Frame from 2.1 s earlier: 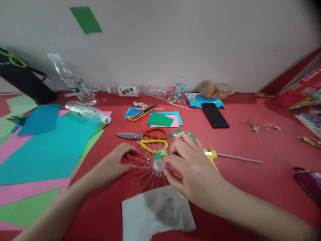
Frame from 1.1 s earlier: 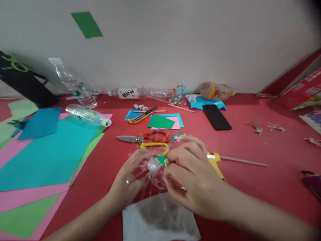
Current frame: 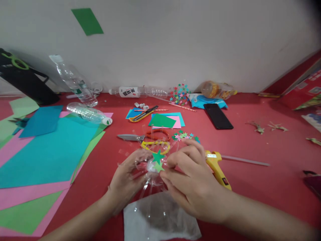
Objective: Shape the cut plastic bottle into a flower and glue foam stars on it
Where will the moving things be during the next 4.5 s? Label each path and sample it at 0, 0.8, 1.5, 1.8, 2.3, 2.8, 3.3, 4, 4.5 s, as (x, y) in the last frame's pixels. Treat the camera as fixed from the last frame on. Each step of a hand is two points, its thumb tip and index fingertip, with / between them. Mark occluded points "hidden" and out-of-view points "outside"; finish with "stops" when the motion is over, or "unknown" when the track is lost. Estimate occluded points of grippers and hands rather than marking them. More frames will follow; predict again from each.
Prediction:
right hand: (165, 176)/(162, 179) (168, 175)/(167, 172) (171, 179)/(169, 179) (174, 170)/(171, 178) (172, 170)/(171, 177) (175, 171)/(173, 171) (176, 168)/(172, 169) (174, 171)/(167, 166) (171, 171)/(165, 168)

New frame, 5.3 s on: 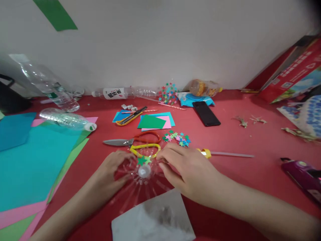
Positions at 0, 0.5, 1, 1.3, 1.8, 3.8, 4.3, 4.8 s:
small blue foam star: hidden hidden hidden hidden (168, 155) (136, 164) (138, 167) (137, 167)
yellow hot glue gun: (205, 154) (205, 154) (205, 154) (205, 154) (205, 154) (208, 189) (207, 188) (206, 187)
left hand: (129, 170)/(134, 158) (114, 154)/(115, 153) (116, 151)/(116, 143) (114, 150)/(113, 142) (150, 166)/(149, 171) (131, 172)/(135, 184) (132, 174)/(135, 188) (132, 174)/(136, 188)
right hand: (162, 163)/(161, 167) (182, 131)/(180, 133) (180, 137)/(181, 132) (177, 132)/(179, 129) (172, 154)/(171, 160) (188, 209)/(180, 191) unknown

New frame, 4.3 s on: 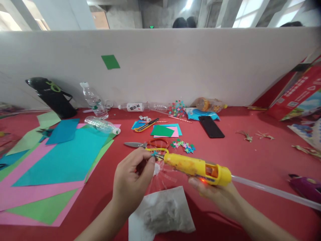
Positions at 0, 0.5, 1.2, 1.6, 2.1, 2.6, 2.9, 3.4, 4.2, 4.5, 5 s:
small blue foam star: (155, 154) (155, 154) (150, 147) (149, 148) (159, 164) (160, 168) (165, 158) (161, 161) (159, 168) stops
yellow hot glue gun: (200, 170) (199, 170) (209, 145) (203, 158) (193, 164) (193, 164) (193, 164) (193, 164) hidden hidden hidden
left hand: (151, 157)/(153, 166) (151, 158)/(153, 166) (146, 149)/(148, 157) (148, 152)/(148, 158) (159, 166)/(157, 171) (159, 165)/(160, 176) (147, 160)/(149, 160) (156, 172)/(155, 165) (150, 166)/(159, 167) (150, 166)/(159, 165) (153, 167)/(160, 164)

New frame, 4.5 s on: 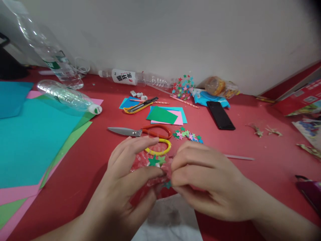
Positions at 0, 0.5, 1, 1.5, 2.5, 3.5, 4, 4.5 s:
clear cut plastic bottle flower with green stars: (156, 167) (155, 166) (155, 165) (156, 166) (162, 171) stops
small blue foam star: (168, 184) (169, 183) (169, 180) (166, 179) (165, 181) (167, 176) (166, 180) (168, 179)
left hand: (149, 175)/(165, 176) (154, 177)/(167, 175) (153, 178)/(165, 179) (156, 183)/(165, 178) (157, 172)/(162, 182) (153, 177)/(163, 176) (153, 177)/(168, 178) (154, 179)/(168, 177)
right hand: (175, 182)/(174, 190) (176, 180)/(175, 189) (178, 177)/(176, 188) (176, 177)/(173, 180) (177, 177)/(171, 182) (183, 174)/(181, 181) (174, 178)/(174, 183) (176, 176)/(177, 184)

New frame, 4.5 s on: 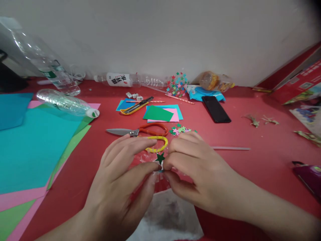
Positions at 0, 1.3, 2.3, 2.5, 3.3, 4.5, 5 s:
clear cut plastic bottle flower with green stars: (159, 165) (159, 165) (158, 181) (157, 181) (154, 171) (153, 168) (154, 168)
small blue foam star: (161, 171) (161, 174) (152, 179) (147, 177) (154, 176) (153, 169) (154, 171)
left hand: (148, 172)/(161, 170) (149, 171)/(160, 168) (132, 149)/(131, 159) (137, 177)/(147, 160) (143, 179)/(140, 179) (143, 176)/(150, 180) (143, 178)/(151, 181)
right hand: (168, 168)/(170, 175) (169, 171)/(170, 176) (171, 185)/(164, 183) (171, 182)/(164, 181) (167, 192)/(159, 193) (161, 176)/(156, 171) (163, 175)/(155, 167)

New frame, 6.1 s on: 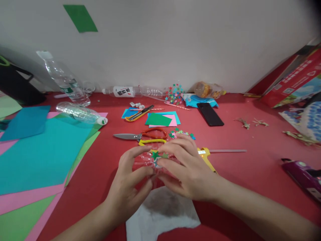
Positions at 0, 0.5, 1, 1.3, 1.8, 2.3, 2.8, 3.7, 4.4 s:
clear cut plastic bottle flower with green stars: (157, 162) (159, 163) (159, 161) (159, 161) (160, 160) (161, 161) (161, 160) (165, 160) (172, 162)
small blue foam star: (156, 165) (156, 164) (159, 167) (160, 165) (161, 167) (163, 167) (162, 164) (157, 165) (175, 165)
left hand: (146, 172)/(155, 174) (148, 173)/(156, 176) (152, 174)/(160, 171) (153, 170)/(163, 167) (153, 170)/(161, 171) (154, 171)/(163, 170) (153, 171)/(163, 167) (152, 171)/(160, 167) (154, 173)/(165, 166)
right hand: (162, 171)/(158, 165) (163, 168)/(157, 158) (164, 171)/(157, 164) (165, 168)/(159, 163) (165, 169)/(158, 163) (166, 168)/(162, 165) (167, 166)/(163, 162) (174, 165)/(171, 166) (180, 164)/(186, 169)

